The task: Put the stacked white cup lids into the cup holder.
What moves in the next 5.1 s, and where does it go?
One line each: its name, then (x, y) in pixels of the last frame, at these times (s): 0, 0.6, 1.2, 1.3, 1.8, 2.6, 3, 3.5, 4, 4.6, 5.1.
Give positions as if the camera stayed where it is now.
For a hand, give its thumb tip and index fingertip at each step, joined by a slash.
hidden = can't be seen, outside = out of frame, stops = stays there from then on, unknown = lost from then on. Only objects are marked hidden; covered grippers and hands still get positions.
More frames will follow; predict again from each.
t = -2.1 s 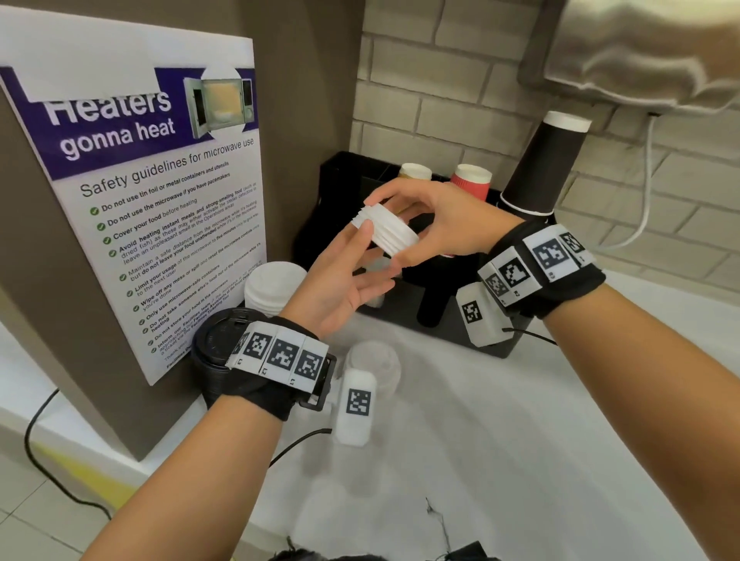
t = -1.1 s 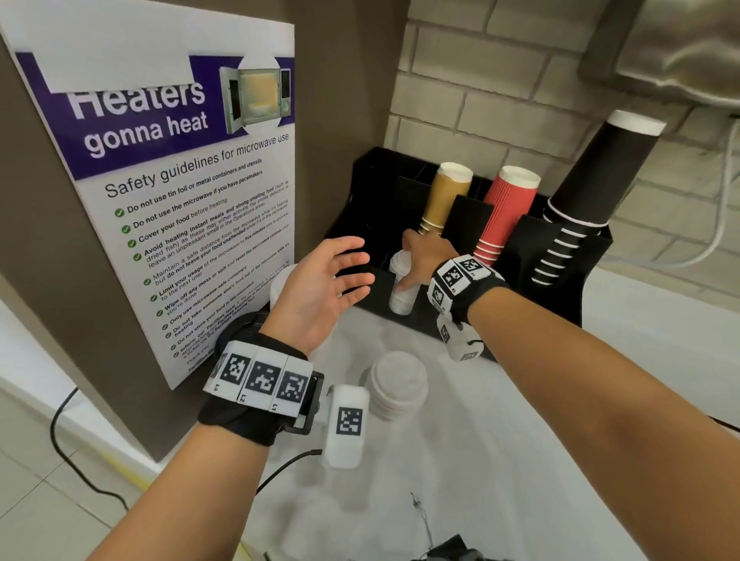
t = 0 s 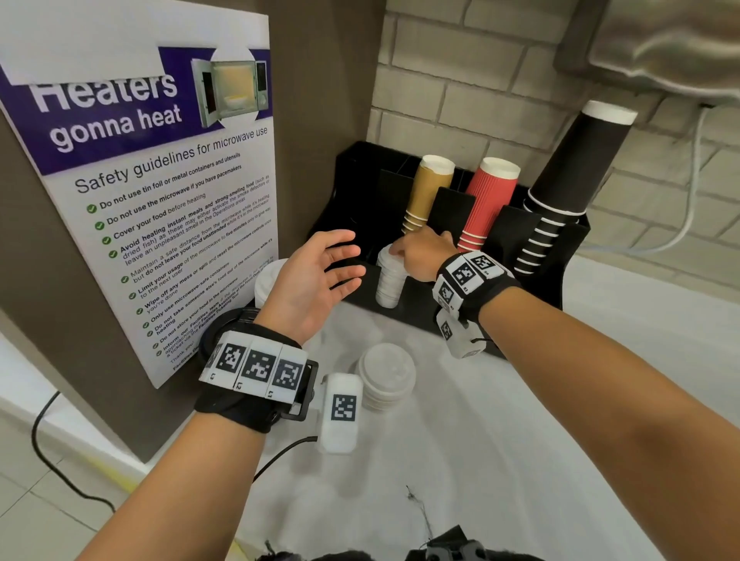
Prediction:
stack of small white lids: (387, 370) (374, 385) (416, 276) (410, 272) (415, 274) (410, 256) (421, 214) (399, 247) (393, 254) (393, 249) (408, 253)
left hand: (340, 233)/(355, 230) (337, 240)/(353, 238) (416, 316)/(389, 242) (420, 307)/(379, 229) (425, 298)/(395, 233) (410, 259)/(409, 231) (363, 226)/(361, 205) (335, 237)/(347, 226) (339, 240)/(352, 229) (341, 237)/(354, 229) (344, 256)/(359, 245)
right hand: (415, 256)/(394, 253) (385, 424)/(351, 364) (402, 297)/(386, 246) (396, 292)/(385, 240) (420, 280)/(399, 234) (409, 288)/(391, 221) (412, 235)/(415, 187) (403, 269)/(404, 221) (396, 279)/(402, 238) (416, 248)/(404, 243) (381, 397)/(359, 349)

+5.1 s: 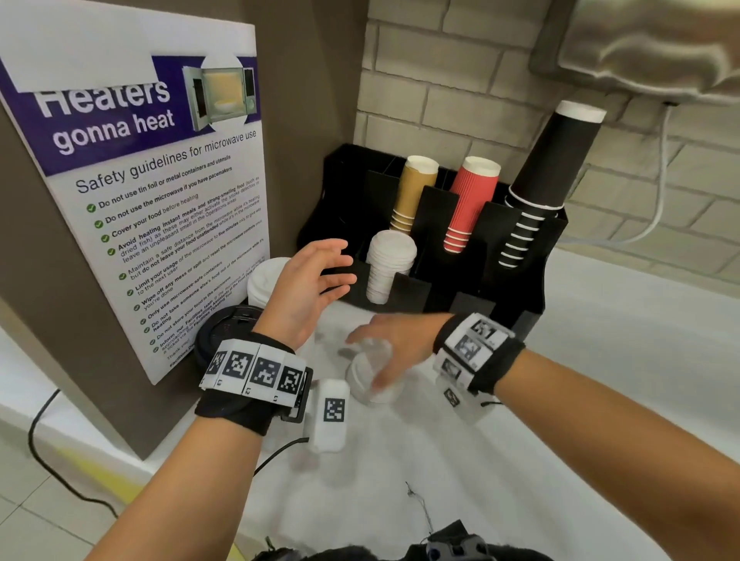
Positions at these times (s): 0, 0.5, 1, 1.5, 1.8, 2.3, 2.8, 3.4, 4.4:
stack of small white lids: (372, 375) (388, 348) (411, 298) (417, 306) (415, 296) (413, 264) (396, 233) (382, 239) (386, 239)
left hand: (334, 253)/(348, 242) (351, 271)/(362, 261) (411, 299)/(411, 274) (415, 305)/(415, 278) (414, 291)/(411, 271) (398, 255)/(396, 245) (323, 238)/(335, 235) (324, 238)/(339, 234) (327, 229)/(341, 226)
right hand: (374, 389)/(351, 344) (388, 377)/(365, 335) (399, 328)/(402, 272) (415, 331)/(417, 272) (407, 330)/(415, 265) (401, 294)/(411, 241) (388, 252)/(394, 210) (381, 263)/(385, 226) (389, 263)/(387, 216)

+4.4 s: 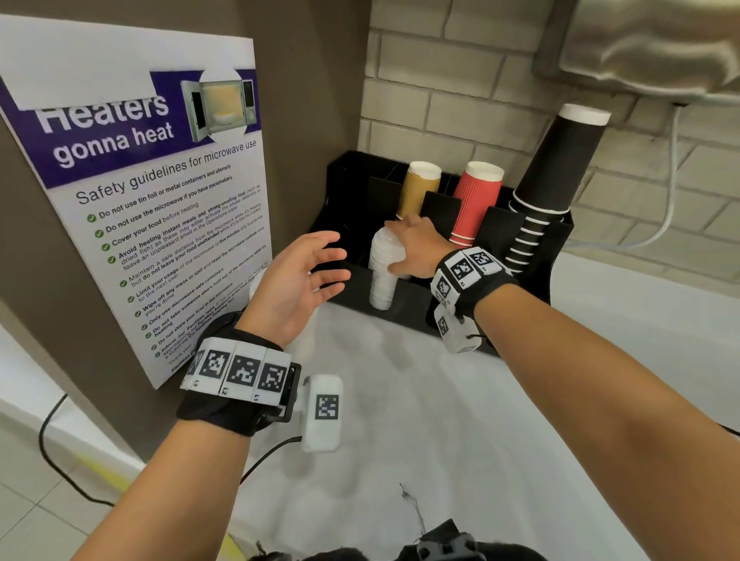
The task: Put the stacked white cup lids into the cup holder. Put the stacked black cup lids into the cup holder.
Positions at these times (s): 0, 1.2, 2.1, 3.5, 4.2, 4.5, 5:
main stack of black lids: (220, 326) (259, 389) (290, 402) (349, 339) (355, 345) stops
short stack of black lids: hidden hidden hidden (355, 301) (355, 251) (362, 250) (371, 238)
left hand: (326, 236)/(339, 233) (278, 355)/(252, 329) (290, 402)/(291, 355) (330, 268)/(342, 261) (366, 293)/(330, 218) (385, 288)/(342, 217) (384, 261)/(354, 206)
right hand: (391, 269)/(390, 221) (275, 425)/(287, 406) (291, 425)/(292, 344) (361, 334)/(332, 281) (350, 273)/(336, 223) (359, 264)/(348, 223) (373, 289)/(349, 198)

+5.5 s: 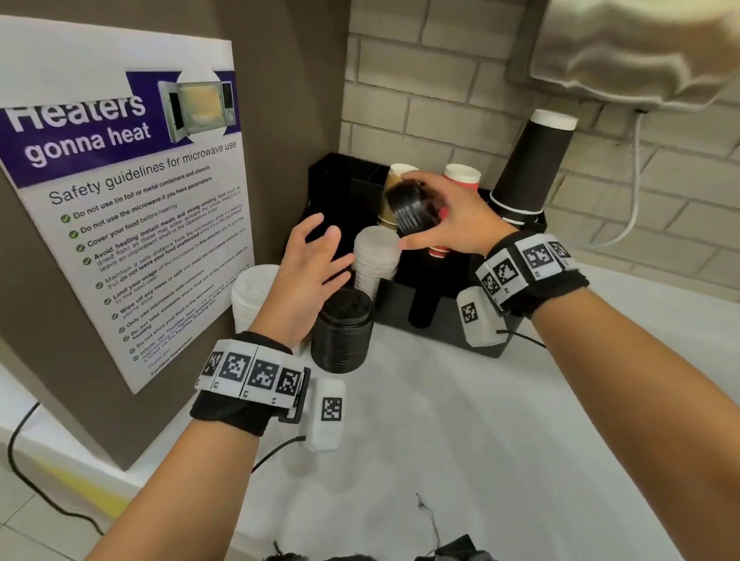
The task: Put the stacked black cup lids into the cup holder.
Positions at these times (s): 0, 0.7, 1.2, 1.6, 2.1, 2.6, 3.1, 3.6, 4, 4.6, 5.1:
short stack of black lids: (413, 208) (421, 312) (419, 312) (419, 314) (419, 316) (419, 319) (419, 319) (419, 319) (419, 319) hidden hidden
short stack of black lids: hidden (340, 306) (340, 306) (340, 306) (335, 305) (368, 271) (376, 289) (382, 276) (439, 241) (420, 310) (421, 309)
left hand: (333, 232)/(327, 212) (319, 251)/(334, 248) (313, 255)/(327, 250) (298, 254)/(309, 247) (292, 265)/(303, 256) (357, 261)/(348, 237) (365, 274)/(370, 260) (367, 264)/(368, 247) (319, 238)/(337, 236) (309, 247)/(338, 255) (303, 247)/(331, 251)
right hand: (400, 244)/(402, 179) (423, 325)/(424, 276) (428, 310)/(426, 298) (339, 311)/(330, 268) (336, 339)/(322, 287) (363, 295)/(357, 242) (379, 314)/(369, 250) (373, 303)/(379, 241) (426, 256)/(444, 213) (423, 314)/(426, 278) (433, 287)/(437, 298)

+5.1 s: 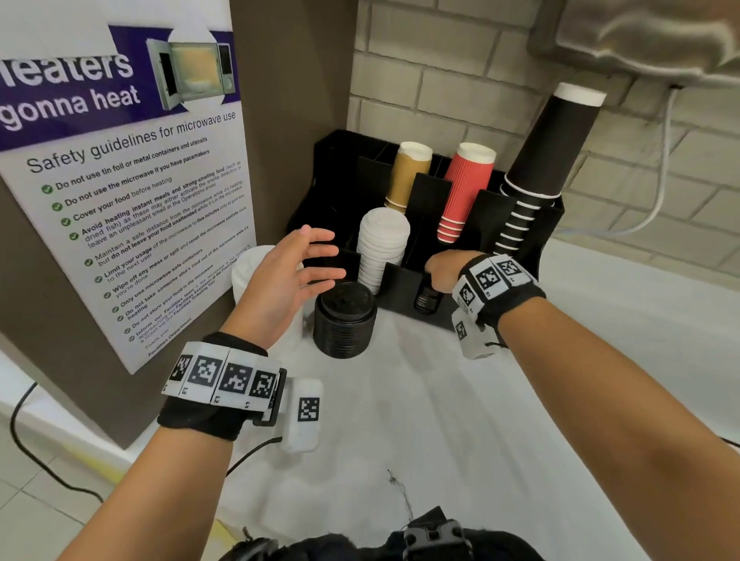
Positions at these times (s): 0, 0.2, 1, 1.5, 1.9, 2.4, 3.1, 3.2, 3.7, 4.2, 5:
short stack of black lids: (346, 302) (346, 302) (357, 254) (378, 255) (383, 258) (398, 237) (423, 289) (423, 290) (422, 292) (429, 277) (429, 277)
short stack of black lids: hidden hidden hidden hidden hidden hidden (342, 313) (342, 313) (342, 313) (342, 313) (345, 276)
left hand: (305, 227)/(335, 233) (303, 231)/(324, 228) (346, 271)/(332, 223) (391, 285)/(357, 210) (391, 275)/(364, 221) (378, 252)/(341, 212) (326, 255)/(311, 216) (326, 256)/(311, 216) (328, 257)/(324, 223) (322, 249)/(328, 225) (316, 275)/(316, 248)
right hand: (441, 273)/(445, 285) (380, 253)/(374, 235) (344, 273)/(337, 228) (383, 265)/(370, 220) (385, 294)/(375, 216) (393, 265)/(400, 204) (430, 293)/(439, 259) (425, 296)/(436, 263) (420, 308)/(429, 263) (423, 257)/(421, 230) (335, 305)/(342, 257)

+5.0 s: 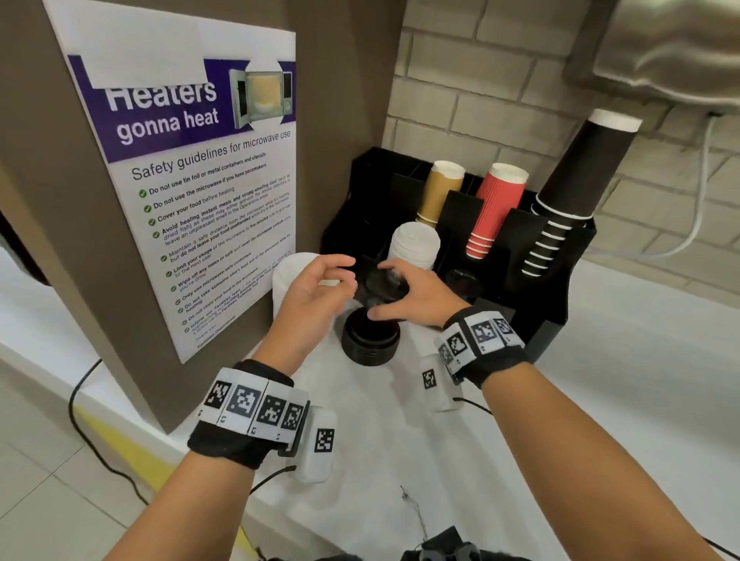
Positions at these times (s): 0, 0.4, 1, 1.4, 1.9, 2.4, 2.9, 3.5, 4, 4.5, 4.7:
short stack of black lids: (380, 285) (399, 280) (419, 288) (467, 248) (464, 268) (463, 278) (465, 277) stops
short stack of black lids: hidden hidden hidden hidden (376, 324) (376, 324) (376, 324) (368, 309) (407, 279) (421, 273) (474, 234)
left hand: (355, 281)/(355, 256) (416, 321)/(388, 241) (435, 327)/(405, 249) (425, 296)/(390, 226) (362, 276)/(367, 257) (363, 276)/(370, 258) (353, 276)/(362, 258) (346, 278)/(351, 260) (415, 320)/(391, 240) (415, 314)/(388, 234) (380, 283)/(363, 228)
right hand: (367, 312)/(375, 267) (397, 285)/(387, 262) (415, 315)/(410, 265) (450, 269)/(461, 223) (459, 293)/(459, 255) (452, 304)/(456, 262) (394, 291)/(394, 270) (364, 338)/(354, 290) (404, 298)/(397, 253) (411, 291)/(414, 242) (457, 248)/(474, 208)

